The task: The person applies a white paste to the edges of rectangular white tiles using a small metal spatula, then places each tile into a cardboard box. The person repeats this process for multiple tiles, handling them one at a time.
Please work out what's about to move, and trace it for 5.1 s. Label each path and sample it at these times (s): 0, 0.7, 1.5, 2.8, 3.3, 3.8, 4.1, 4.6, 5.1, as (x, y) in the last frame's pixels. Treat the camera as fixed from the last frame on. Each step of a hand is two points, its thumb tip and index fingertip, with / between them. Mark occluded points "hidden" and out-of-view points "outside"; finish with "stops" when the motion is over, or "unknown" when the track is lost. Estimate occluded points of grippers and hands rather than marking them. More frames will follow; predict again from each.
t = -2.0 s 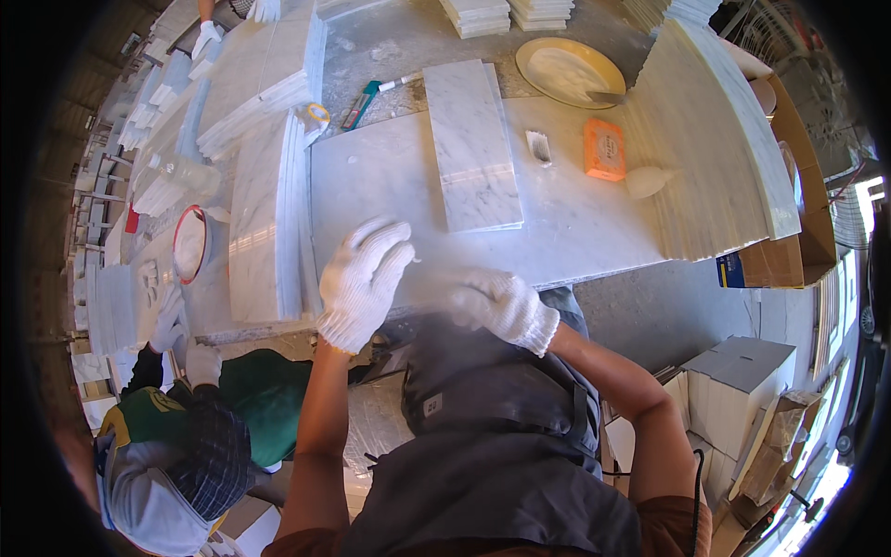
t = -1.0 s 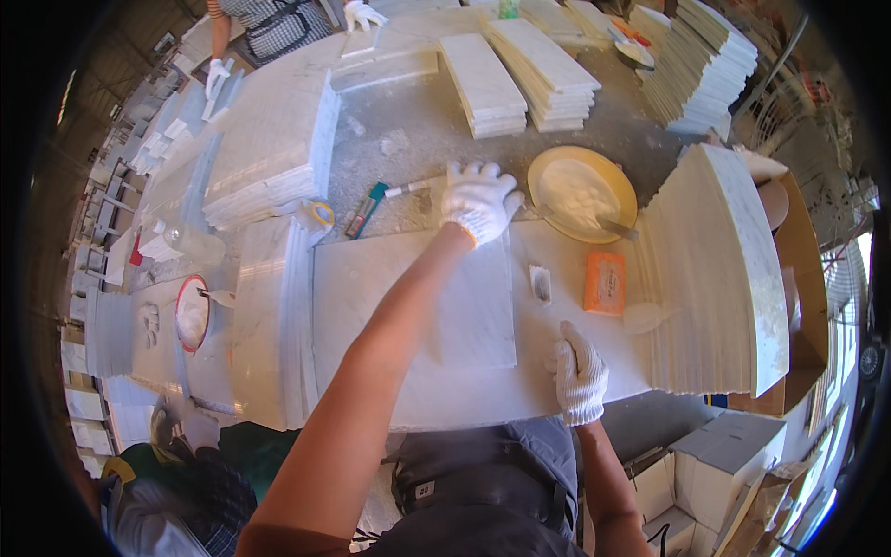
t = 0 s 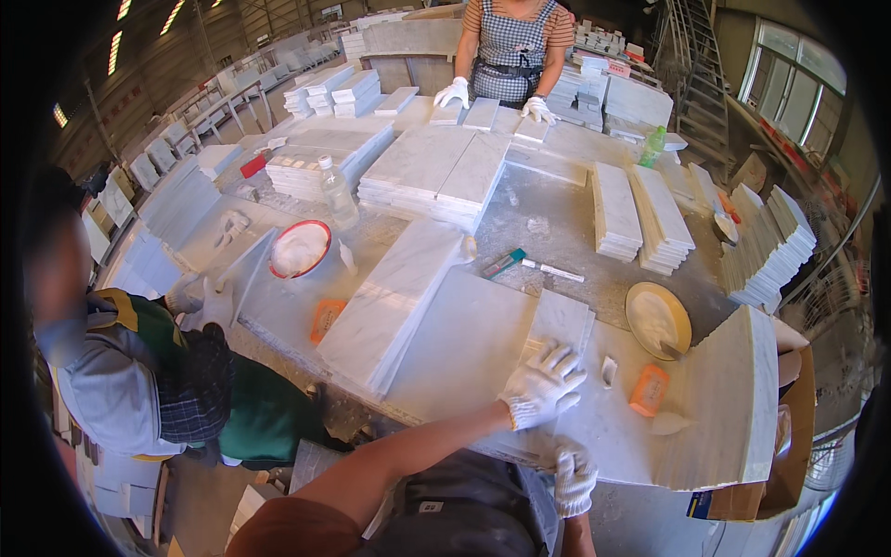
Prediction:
left hand: (578, 395)/(582, 370) (550, 412)/(555, 392) (546, 403)/(554, 385) (555, 408)/(565, 392) (543, 454)/(554, 423) (467, 388)/(481, 379) (444, 400)/(460, 390) (422, 415)/(452, 409) (463, 433)/(490, 423)
right hand: (562, 452)/(561, 443) (530, 515)/(534, 508) (527, 506)/(530, 508) (544, 513)/(544, 510) (543, 462)/(537, 444) (498, 486)/(484, 440) (505, 528)/(483, 501) outside/(677, 542) unknown

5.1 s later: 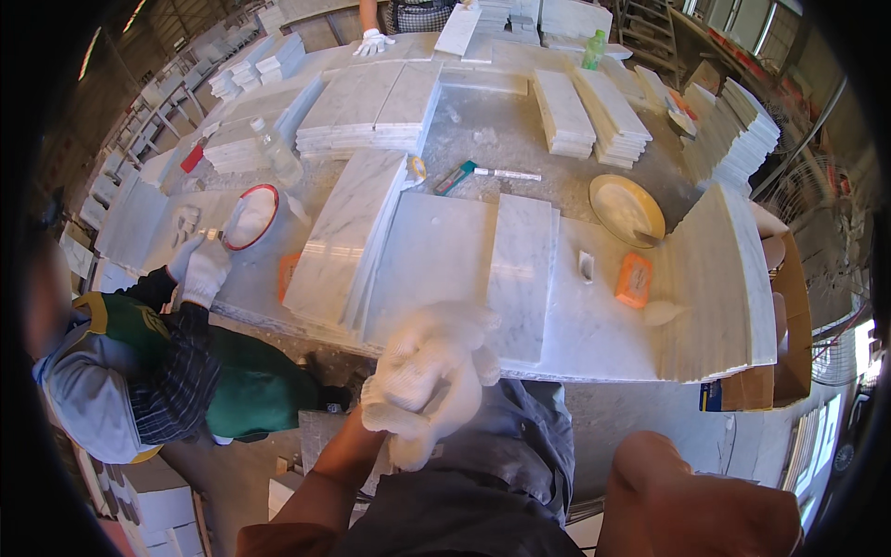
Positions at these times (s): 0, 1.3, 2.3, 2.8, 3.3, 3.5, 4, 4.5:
left hand: (441, 346)/(470, 331) (492, 357)/(515, 348) (477, 286)/(462, 268) (513, 363)/(497, 321) (495, 361)/(488, 343) (477, 344)/(472, 324) (496, 352)/(498, 335) (502, 364)/(505, 344)
right hand: outside outside (501, 380)/(503, 354) (511, 357)/(509, 322) (502, 359)/(493, 324) (507, 362)/(486, 345) (496, 349)/(485, 353) (506, 332)/(506, 316)

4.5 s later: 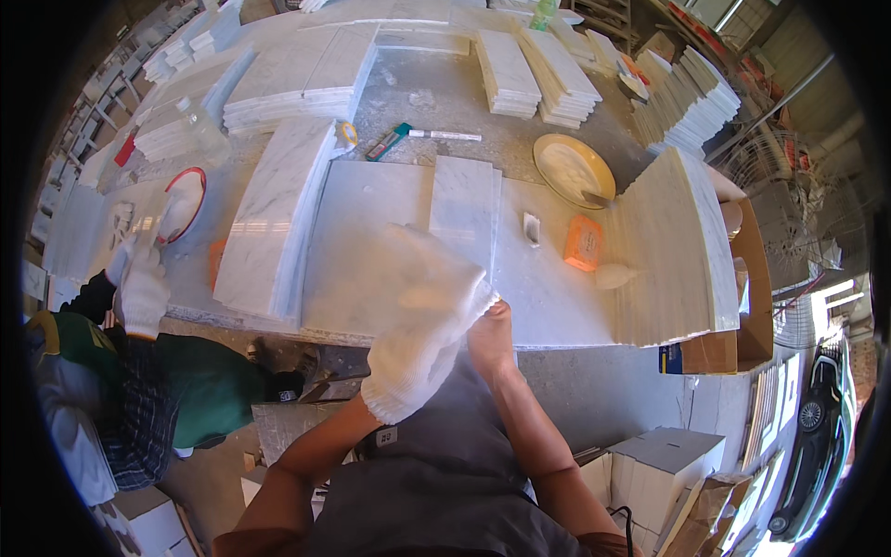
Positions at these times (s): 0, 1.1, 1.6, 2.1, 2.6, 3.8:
left hand: (448, 340)/(449, 319) (430, 340)/(407, 318) (433, 351)/(421, 346) (421, 345)/(402, 352) (409, 327)/(400, 345) (461, 354)/(470, 315)
right hand: (450, 304)/(449, 287) (400, 313)/(386, 282) (384, 273)/(386, 241) (362, 296)/(336, 276) (325, 222)/(311, 186) (591, 309)/(611, 302)

